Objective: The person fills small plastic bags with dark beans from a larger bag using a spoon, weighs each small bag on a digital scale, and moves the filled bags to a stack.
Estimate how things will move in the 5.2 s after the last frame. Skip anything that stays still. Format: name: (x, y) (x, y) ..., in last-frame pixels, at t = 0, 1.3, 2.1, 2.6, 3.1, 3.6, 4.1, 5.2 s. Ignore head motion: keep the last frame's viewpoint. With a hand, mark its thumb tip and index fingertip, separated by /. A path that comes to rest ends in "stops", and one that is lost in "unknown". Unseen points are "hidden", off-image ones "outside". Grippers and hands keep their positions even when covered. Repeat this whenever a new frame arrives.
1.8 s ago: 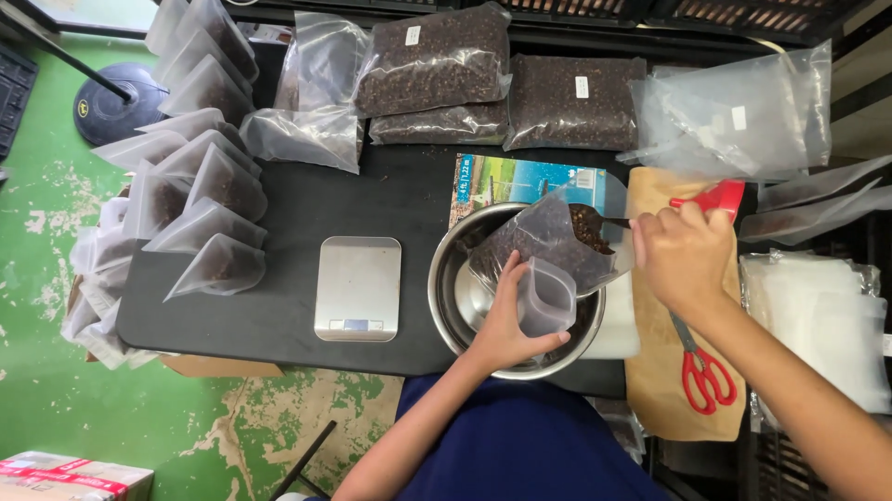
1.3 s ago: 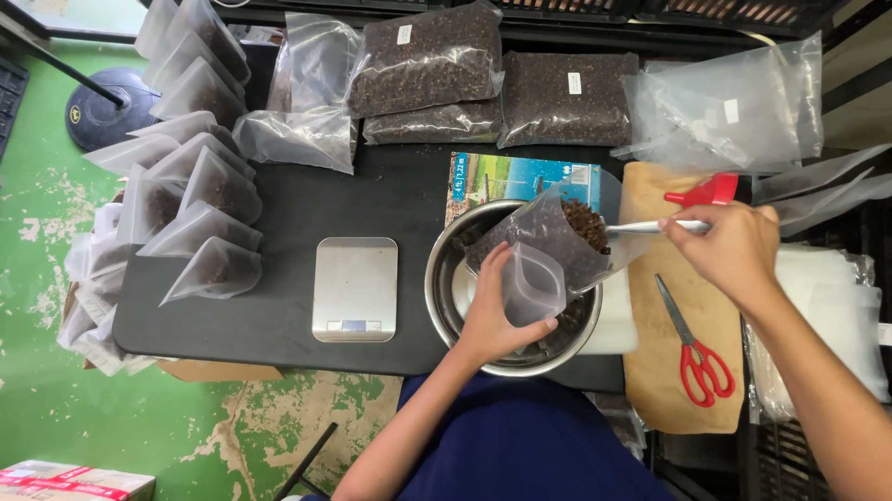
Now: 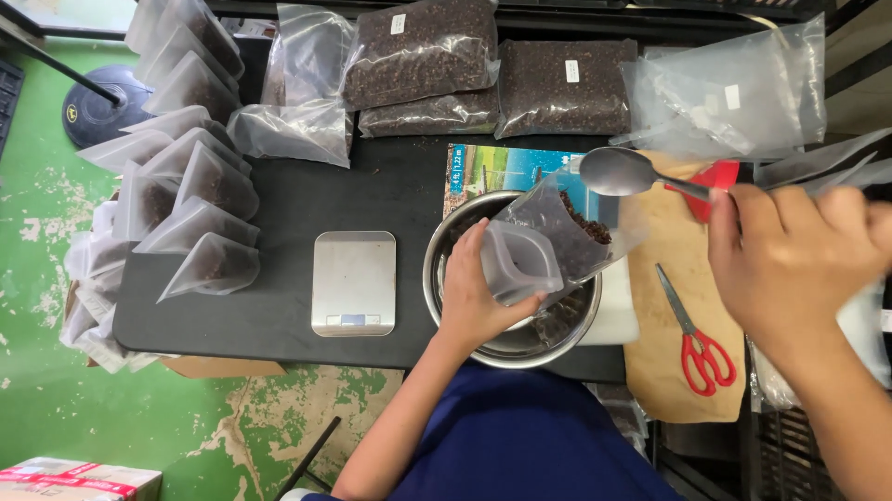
metal spoon: (672, 182) (655, 209) (626, 238) (692, 188) (614, 223) (644, 195) (592, 203) (626, 222)
small translucent zip pouch: (519, 264) (531, 265) (541, 249) (399, 263) (324, 279) stops
left hand: (541, 294)/(485, 223) (549, 298)/(509, 226) (546, 285)/(500, 215) (433, 281)/(369, 248) (367, 281)/(274, 280) (363, 304)/(301, 308) (438, 300)/(420, 282) (574, 210)/(580, 199)
right hand: (726, 182)/(738, 205) (685, 205)/(699, 204) (674, 241)/(692, 249) (756, 196)/(767, 199) (654, 211)/(658, 209) (688, 187)/(696, 208) (636, 184)/(634, 192) (658, 213)/(669, 215)

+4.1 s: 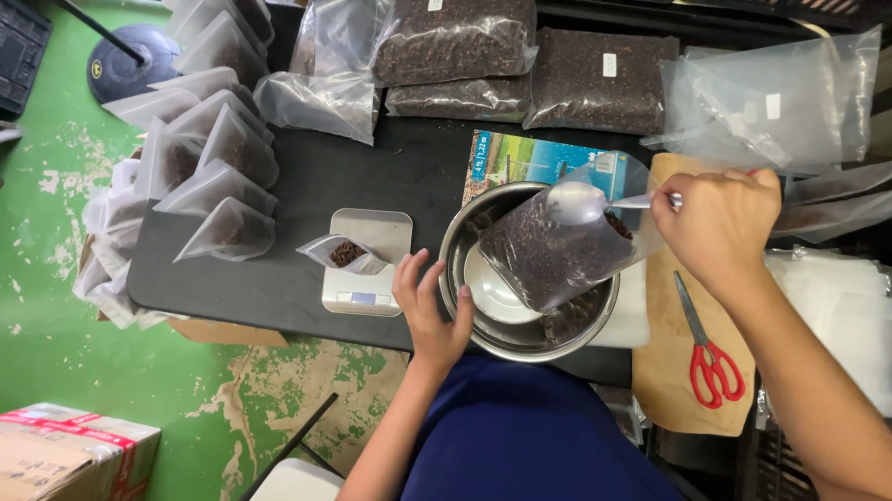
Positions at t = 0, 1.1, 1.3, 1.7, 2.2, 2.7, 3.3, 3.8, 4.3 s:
metal spoon: (624, 203) (657, 225) (667, 230) (662, 232) (704, 218) (723, 240) (649, 231) (666, 228) (641, 233)
large open bag of dark beans: (563, 237) (563, 237) (589, 248) (575, 250) (565, 245) stops
left hand: (460, 287)/(443, 267) (610, 207)/(617, 197) (601, 227)/(592, 233) (578, 215)/(568, 230) (633, 142)/(620, 148) (748, 55)/(722, 67) (423, 360)/(429, 358) (375, 353)/(383, 349) (330, 350)/(339, 344)
right hand: (674, 187)/(670, 195) (693, 219)/(704, 223) (699, 225)/(707, 229) (697, 227)/(708, 233) (756, 225)/(749, 240) (764, 263)/(761, 271) (687, 231)/(687, 247) (708, 233)/(714, 231) (690, 244)/(695, 237)

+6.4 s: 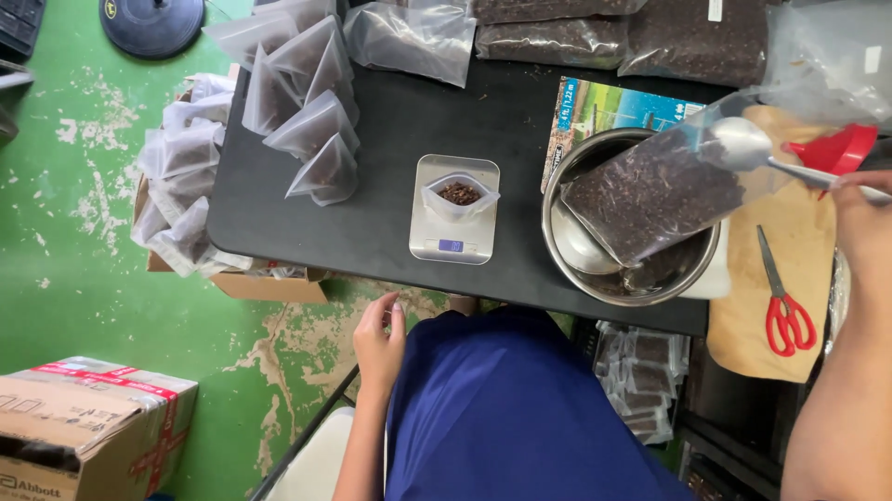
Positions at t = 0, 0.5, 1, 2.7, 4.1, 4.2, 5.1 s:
metal spoon: (792, 168) (832, 171) (733, 185) (796, 159) (618, 274) (618, 279) (635, 273)
small translucent zip pouch: (459, 196) (459, 196) (459, 196) (459, 196) (459, 196) (459, 199) (581, 270)
left hand: (396, 307)/(400, 298) (399, 303)/(401, 293) (399, 304)/(404, 295) (398, 302)/(403, 294) (455, 236)/(414, 170) (465, 225)/(433, 150) (581, 270)/(583, 261)
right hand: (842, 183)/(837, 183) (891, 189)/outside (783, 190)/(789, 188) (848, 173)/(847, 177) (643, 295)/(648, 287) (645, 296)/(648, 287) (610, 266)/(611, 275)

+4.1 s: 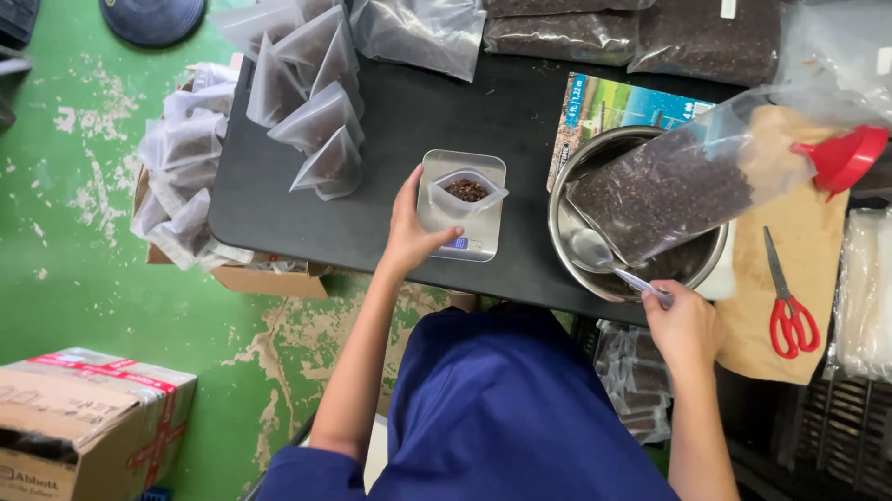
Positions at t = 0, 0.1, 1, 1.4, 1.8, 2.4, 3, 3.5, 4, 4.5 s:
metal spoon: (623, 274) (622, 278) (642, 274) (658, 270) (658, 270) (629, 259) stops
small translucent zip pouch: (466, 193) (464, 195) (588, 269) (561, 276) (527, 287) (346, 185) (351, 191) stops
small translucent zip pouch: hidden hidden hidden hidden hidden hidden (701, 253) (860, 263) (694, 226) (645, 221)
left hand: (460, 233)/(419, 166) (470, 222)/(438, 146) (589, 270)/(591, 261) (563, 265)/(560, 273) (515, 280)/(500, 288) (331, 217)/(335, 218) (417, 249)/(380, 234) (695, 320)/(763, 280) (685, 309)/(686, 268) (636, 264)/(631, 260)
right hand: (648, 295)/(653, 287) (649, 297)/(652, 287) (618, 266)/(619, 276) (573, 269)/(575, 272) (557, 277)/(560, 280) (670, 272)/(677, 255) (702, 255)/(724, 254) (840, 322)/(847, 332) (722, 260)/(714, 267) (738, 142)/(734, 153)

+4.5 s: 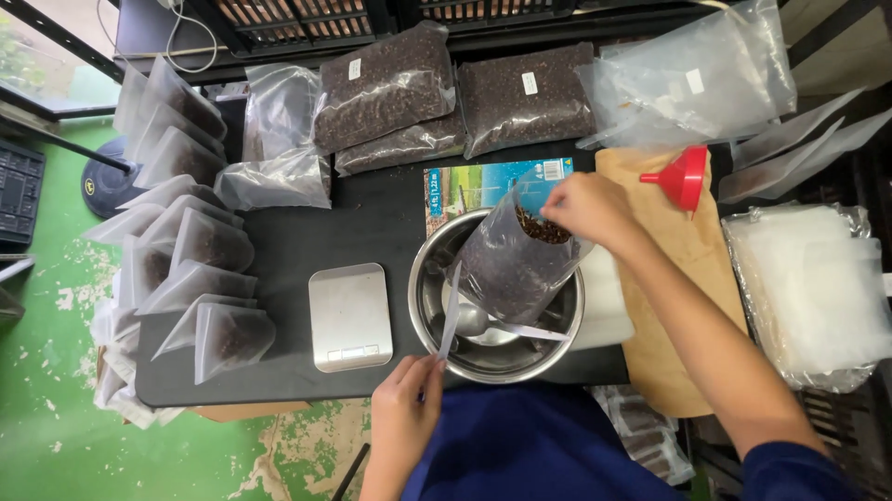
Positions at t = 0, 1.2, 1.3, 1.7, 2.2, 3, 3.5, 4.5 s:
small translucent zip pouch: (450, 317) (458, 338) (450, 333) (453, 350) (460, 321) (444, 286) (434, 316) (477, 312)
left hand: (440, 365)/(441, 360) (463, 360)/(460, 371) (482, 357)/(475, 371) (497, 367)/(488, 385) (458, 349)/(449, 375) (512, 362)/(499, 377) (483, 363)/(524, 303) (408, 306)/(379, 292)
right hand: (541, 211)/(546, 218) (652, 188)/(615, 207) (507, 372)/(503, 346) (498, 373)/(503, 391) (495, 339)/(504, 360) (492, 357)/(488, 320) (517, 351)/(507, 349) (504, 355)/(519, 304)

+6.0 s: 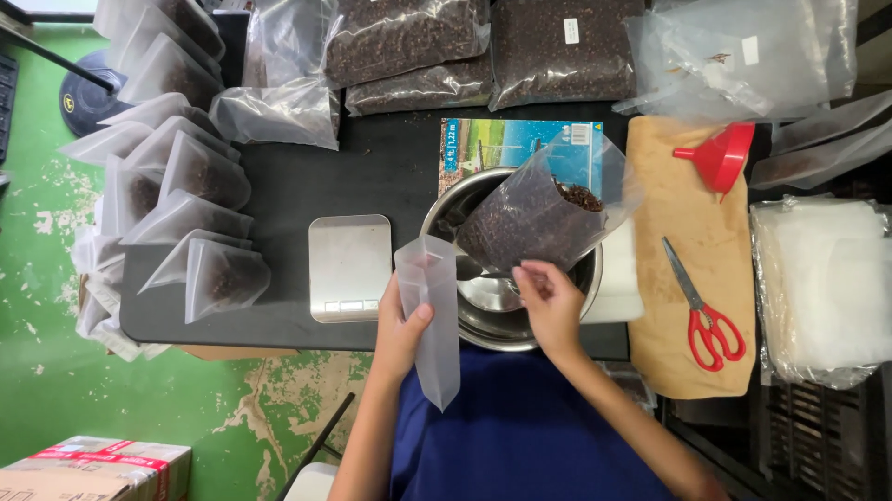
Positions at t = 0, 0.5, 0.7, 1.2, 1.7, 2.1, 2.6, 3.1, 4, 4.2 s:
metal spoon: (513, 289) (600, 225) (653, 185) (639, 198) (659, 203) (680, 191) (677, 208) (645, 190) (660, 205) (665, 196)
small translucent zip pouch: (431, 317) (416, 317) (460, 306) (493, 304) (485, 304) (498, 247) (519, 231) (499, 262) (513, 260) (506, 253)
left hand: (435, 302)/(429, 255) (376, 276)/(426, 251) (431, 263)/(473, 251) (465, 262)/(502, 252) (468, 267)/(492, 254) (525, 278)/(487, 210) (547, 263)/(497, 183) (524, 276)/(482, 219) (539, 281)/(492, 222) (532, 283)/(484, 218)
right hand: (515, 273)/(522, 267) (709, 305)/(690, 328) (696, 198)/(678, 195) (678, 177)/(651, 190) (717, 188)/(688, 201) (748, 175)/(718, 192) (763, 184)/(722, 202) (679, 197)/(660, 193) (711, 188)/(679, 202) (716, 181)/(687, 192)

